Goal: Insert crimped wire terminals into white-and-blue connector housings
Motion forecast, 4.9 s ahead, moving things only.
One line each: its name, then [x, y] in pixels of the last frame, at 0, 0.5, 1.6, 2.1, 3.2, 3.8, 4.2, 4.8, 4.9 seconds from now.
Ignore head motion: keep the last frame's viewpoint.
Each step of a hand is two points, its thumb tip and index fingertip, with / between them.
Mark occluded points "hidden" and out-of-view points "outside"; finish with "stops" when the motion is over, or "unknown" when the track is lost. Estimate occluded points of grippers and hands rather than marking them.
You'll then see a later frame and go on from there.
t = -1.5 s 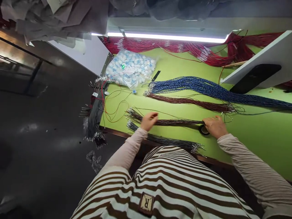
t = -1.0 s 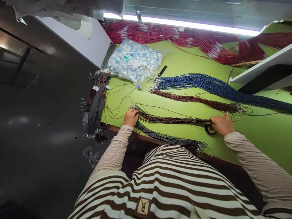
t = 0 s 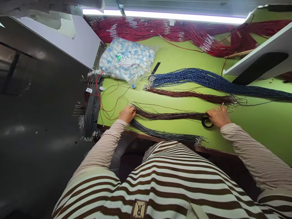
dark brown wire bundle: [174, 116] [173, 116] [174, 120] [177, 122] [179, 128] [183, 129] stops
left hand: [135, 111]/[135, 112] [134, 112]/[134, 112] [207, 114]/[204, 118] [206, 122]/[203, 121] [213, 121]/[206, 122] [213, 122]/[205, 118] [213, 121]/[205, 118] [212, 122]/[207, 118] [212, 121]/[208, 118]
right hand: [210, 115]/[208, 116] [210, 115]/[207, 116] [212, 129]/[208, 125] [206, 125]/[205, 124] [208, 124]/[207, 122] [204, 123]/[204, 123] stops

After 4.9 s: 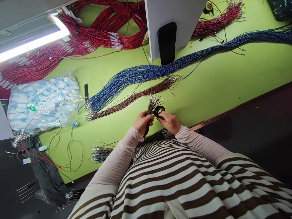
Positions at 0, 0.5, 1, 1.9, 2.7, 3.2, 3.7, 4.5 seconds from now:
dark brown wire bundle: [130, 145] [130, 144] [131, 144] [126, 147] [122, 149] [123, 143] [123, 145] [118, 145]
black tape roll: [159, 112] [159, 110] [160, 115] [160, 116] [154, 122] [149, 116] [149, 118] hidden
left hand: [156, 116]/[153, 114] [155, 116]/[152, 117] [156, 118]/[153, 117] [156, 118]/[155, 108] [160, 132]/[155, 130] [154, 126]/[153, 123] [155, 124]/[150, 125] [151, 123]/[148, 125]
right hand: [158, 118]/[157, 116] [159, 116]/[157, 115] [157, 118]/[156, 114] [157, 119]/[155, 119] [164, 119]/[155, 121] [149, 108]/[150, 115] [149, 120]/[151, 118] unknown

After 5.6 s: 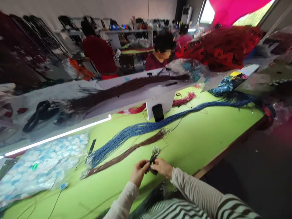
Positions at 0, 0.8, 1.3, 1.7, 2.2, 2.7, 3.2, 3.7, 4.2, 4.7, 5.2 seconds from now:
dark brown wire bundle: [152, 162] [123, 190] [124, 193] stops
gray wire bundle: [148, 203] [148, 203] outside outside outside outside [132, 215] [148, 203] [148, 211] [153, 197] [155, 191]
black tape roll: [154, 170] [174, 162] [172, 185] [172, 215] [173, 197] [177, 191] [169, 189] [165, 185] [164, 181] [163, 184] [161, 186]
left hand: [152, 159]/[151, 161] [154, 163]/[156, 158] [153, 200]/[156, 187] [151, 195]/[154, 194] [155, 206]/[157, 204] [158, 189]/[156, 189] [163, 188]/[161, 190] [163, 187]/[159, 187] [162, 190]/[160, 191] [162, 192]/[159, 192] [160, 187]/[161, 179]
right hand: [149, 163]/[150, 167] [169, 163]/[169, 162] [168, 182]/[168, 183] [163, 209]/[162, 206] [173, 184]/[169, 181] [175, 178]/[171, 182] [166, 177]/[164, 182] [165, 191]/[163, 179] [165, 189]/[160, 180] [160, 189]/[160, 179] [159, 188]/[161, 184]

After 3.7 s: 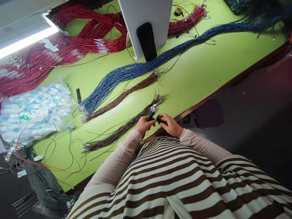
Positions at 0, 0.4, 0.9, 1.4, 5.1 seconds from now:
gray wire bundle: [144, 129] [145, 133] [149, 125] [151, 122] [142, 131]
black tape roll: [161, 119] [160, 117] [159, 120] [157, 121] [155, 126]
left hand: [159, 120]/[156, 121] [158, 122]/[156, 123] [158, 123]/[155, 124] [156, 121]/[156, 116] [151, 123]/[148, 120]
right hand: [161, 123]/[158, 116] [161, 122]/[156, 117] [156, 122]/[156, 117] [155, 122]/[157, 120] [157, 127]/[148, 123]

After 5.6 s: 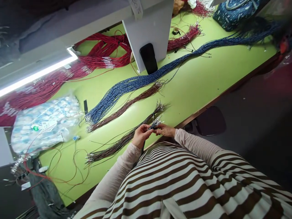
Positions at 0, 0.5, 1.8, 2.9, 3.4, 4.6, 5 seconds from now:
dark brown wire bundle: [127, 138] [127, 138] [127, 138] [129, 136] [128, 144] [124, 146] [118, 148]
gray wire bundle: [144, 144] [143, 146] [145, 146] [134, 152] stops
black tape roll: [156, 130] [157, 124] [179, 104] stops
left hand: [153, 130]/[150, 128] [158, 135]/[155, 132] [146, 153]/[146, 150] [115, 151]/[113, 142] [115, 158]/[110, 150] [48, 166]/[50, 160] [120, 174]/[117, 161]
right hand: [152, 132]/[149, 131] [156, 125]/[152, 121] [153, 130]/[154, 130] [149, 120]/[144, 118] [154, 125]/[150, 125] [156, 127]/[152, 127] [153, 128]/[149, 128]

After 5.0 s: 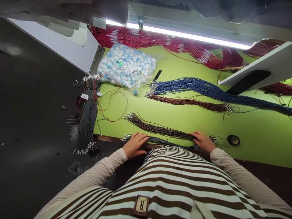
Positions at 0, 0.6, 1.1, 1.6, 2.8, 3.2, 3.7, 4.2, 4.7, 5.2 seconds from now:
dark brown wire bundle: [167, 132] [171, 137] stops
left hand: [145, 149]/[149, 137] [147, 149]/[153, 137] [132, 139]/[137, 137] [130, 131]/[134, 127] [152, 144]/[155, 139] [152, 144]/[155, 138] [152, 144]/[154, 139] [153, 145]/[156, 138] [142, 137]/[140, 128] [127, 126]/[123, 120]
right hand: [194, 138]/[188, 134] [194, 149]/[188, 143] [197, 149]/[191, 145] [189, 146]/[184, 141] unknown

